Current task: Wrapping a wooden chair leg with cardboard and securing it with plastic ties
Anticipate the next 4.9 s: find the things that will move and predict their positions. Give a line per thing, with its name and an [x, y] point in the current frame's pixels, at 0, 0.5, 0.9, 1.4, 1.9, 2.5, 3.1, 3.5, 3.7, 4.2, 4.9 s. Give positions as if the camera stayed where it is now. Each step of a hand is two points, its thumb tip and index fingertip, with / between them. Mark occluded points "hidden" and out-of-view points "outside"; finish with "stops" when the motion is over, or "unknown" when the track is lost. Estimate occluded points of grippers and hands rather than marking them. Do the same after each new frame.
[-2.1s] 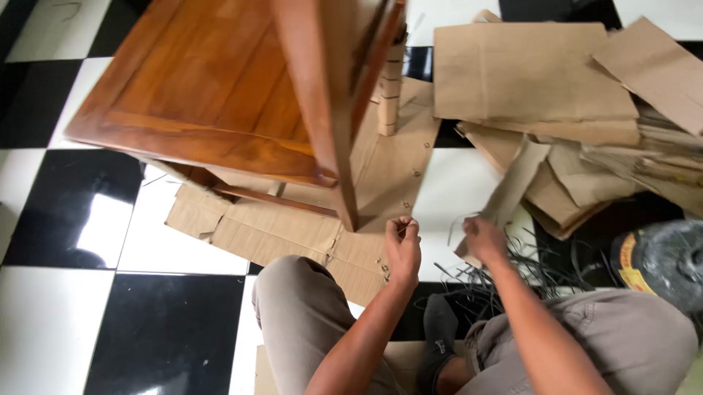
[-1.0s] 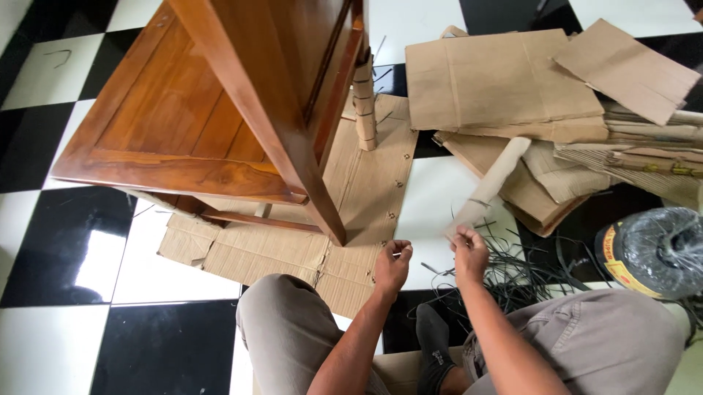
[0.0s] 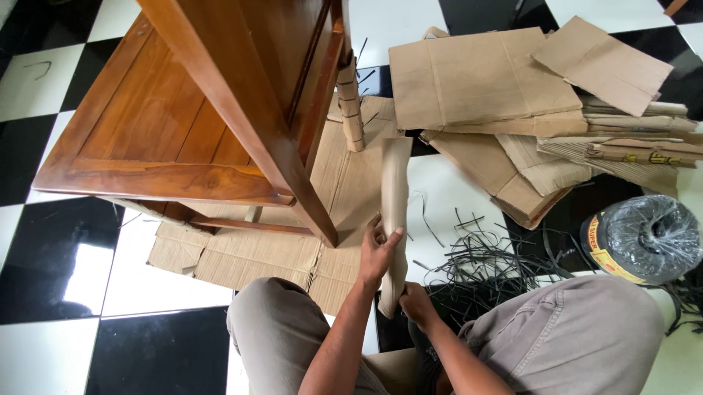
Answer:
curled cardboard strip: [393, 219] [379, 222] [351, 222] [315, 219] [311, 216] [314, 221] stops
black plastic tie: [425, 208] [425, 208] [425, 208] [425, 208] [425, 208] [425, 208] [425, 208] [425, 208] [425, 208] [423, 200] [376, 246]
left hand: [400, 232]/[378, 218] [400, 248]/[381, 236] [362, 246]/[341, 239] [312, 234]/[308, 230] [316, 237]/[304, 212] [315, 238]/[307, 217] [340, 265]/[333, 264] [378, 263]/[376, 255] [390, 263]/[390, 253] [387, 268]/[386, 258] [376, 236]/[374, 238]
right hand: [403, 301]/[391, 300] [387, 266]/[385, 248] [350, 245]/[354, 226] [325, 233]/[334, 215] [317, 226]/[325, 195] [311, 234]/[324, 206] [322, 241]/[343, 206] [387, 251]/[395, 237] [419, 261]/[428, 251] [442, 258]/[447, 243] [384, 248]/[376, 252]

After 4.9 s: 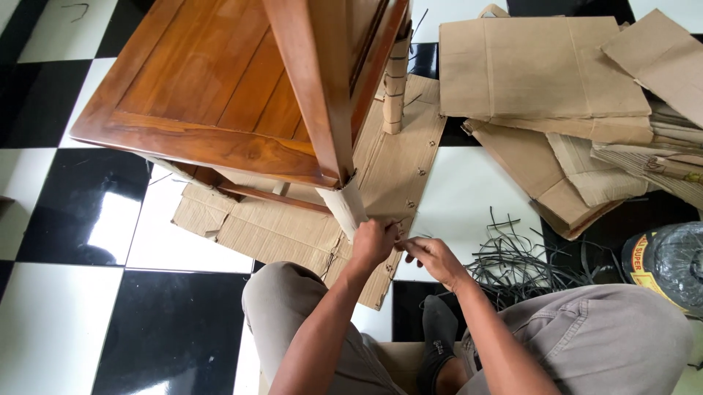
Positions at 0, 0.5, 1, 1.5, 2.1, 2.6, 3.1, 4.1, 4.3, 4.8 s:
curled cardboard strip: [346, 206] [346, 206] [339, 206] [329, 199] [328, 202] stops
black plastic tie: [400, 241] [383, 232] [387, 203] [347, 174] [326, 186] [320, 198] [317, 196] [311, 201] [314, 202] [318, 210]
left hand: [397, 230]/[394, 231] [375, 235]/[377, 232] [355, 215]/[317, 190] [349, 199]/[328, 192] [350, 204]/[336, 193] [340, 224]/[327, 188] [315, 177]/[319, 173] [312, 202]/[315, 202] [312, 204]/[316, 203] [324, 213]/[326, 212]
right hand: [406, 244]/[397, 246] [400, 234]/[398, 234] [404, 206]/[403, 213] [369, 176]/[374, 181] [328, 211]/[335, 182] [311, 203]/[334, 188] [312, 200]/[332, 184] [317, 201]/[333, 178] [324, 203]/[336, 178] [339, 214]/[335, 212]

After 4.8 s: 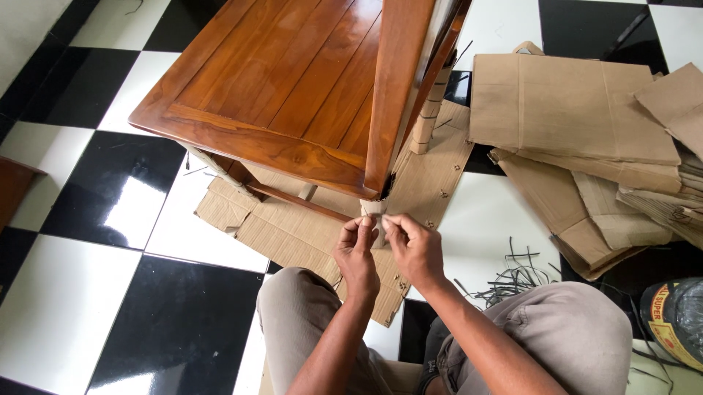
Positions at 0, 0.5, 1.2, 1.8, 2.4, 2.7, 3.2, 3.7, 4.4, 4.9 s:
black plastic tie: [375, 216] [375, 221] [375, 223] [370, 219] [365, 218] [364, 218] [383, 222] [390, 230] [381, 222] [379, 217]
left hand: [366, 219]/[367, 219] [376, 223]/[376, 223] [377, 227]/[376, 229] [390, 225]/[386, 231] [379, 222]/[380, 224] [379, 223]/[374, 222] [378, 225]/[375, 225] [384, 220]/[384, 228] [381, 217]/[381, 222] [381, 223]/[380, 227]
right hand: [385, 222]/[380, 220] [378, 250]/[379, 256] [377, 211]/[392, 182] [374, 219]/[379, 217] [366, 219]/[365, 218] [359, 223]/[359, 225] [395, 229]/[395, 235] [407, 242]/[411, 247] [389, 229]/[394, 215] [390, 224]/[382, 221]

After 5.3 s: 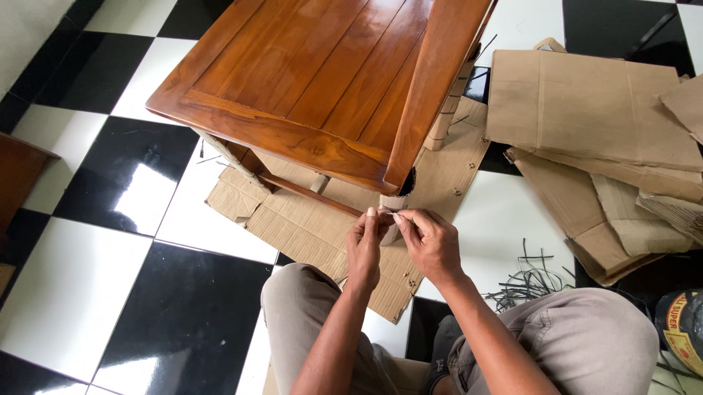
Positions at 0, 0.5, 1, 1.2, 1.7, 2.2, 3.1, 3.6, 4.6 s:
left hand: [371, 209]/[390, 215] [385, 213]/[393, 211] [378, 210]/[389, 210] [383, 211]/[390, 217] [388, 214]/[386, 213] [367, 210]/[394, 214] [389, 220]/[384, 220] [370, 208]/[370, 212] [367, 211]/[369, 215]
right hand: [400, 217]/[397, 220] [404, 215]/[399, 221] [400, 220]/[397, 224] [403, 219]/[402, 224] [396, 224]/[393, 227] [400, 219]/[397, 226] [406, 217]/[404, 216] [394, 214]/[405, 196] [407, 210]/[402, 199]

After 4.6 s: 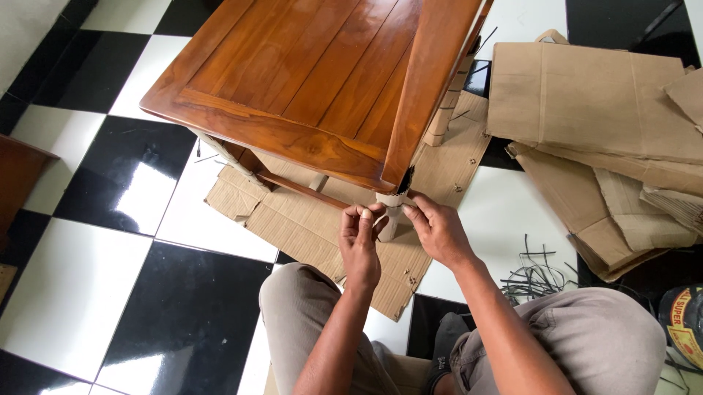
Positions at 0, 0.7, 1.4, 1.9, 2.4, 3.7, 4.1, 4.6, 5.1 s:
left hand: [366, 210]/[368, 214] [369, 211]/[373, 214] [390, 218]/[389, 223] [391, 216]/[394, 210] [390, 214]/[390, 212] [385, 215]/[385, 217] [391, 216]/[389, 218] [377, 206]/[379, 210] [371, 200]/[376, 205]
right hand: [406, 209]/[401, 197] [403, 216]/[401, 218] [397, 220]/[388, 216] [397, 216]/[399, 217] [400, 216]/[405, 219] [394, 224]/[390, 220] [394, 224]/[390, 220] [406, 218]/[406, 217] [415, 219]/[417, 224]

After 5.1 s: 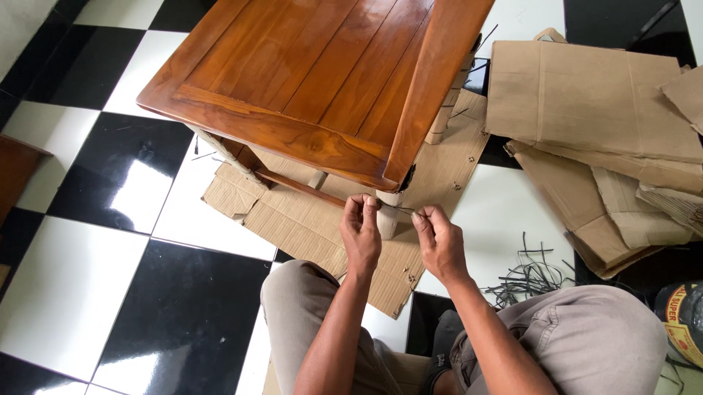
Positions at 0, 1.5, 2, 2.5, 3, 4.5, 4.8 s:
black plastic tie: hidden hidden [469, 278] [469, 266] [470, 251] [410, 186] [356, 184]
left hand: [372, 197]/[377, 202] [467, 263]/[464, 258] [456, 269]/[454, 266] [455, 267]/[452, 261] [467, 241]/[464, 246] [374, 183]/[378, 187] [367, 186]/[369, 189]
right hand: [416, 216]/[417, 222] [517, 268]/[514, 266] [482, 292]/[473, 290] [475, 275]/[467, 267] [476, 256]/[475, 248] [407, 181]/[407, 187] [407, 192]/[411, 200]

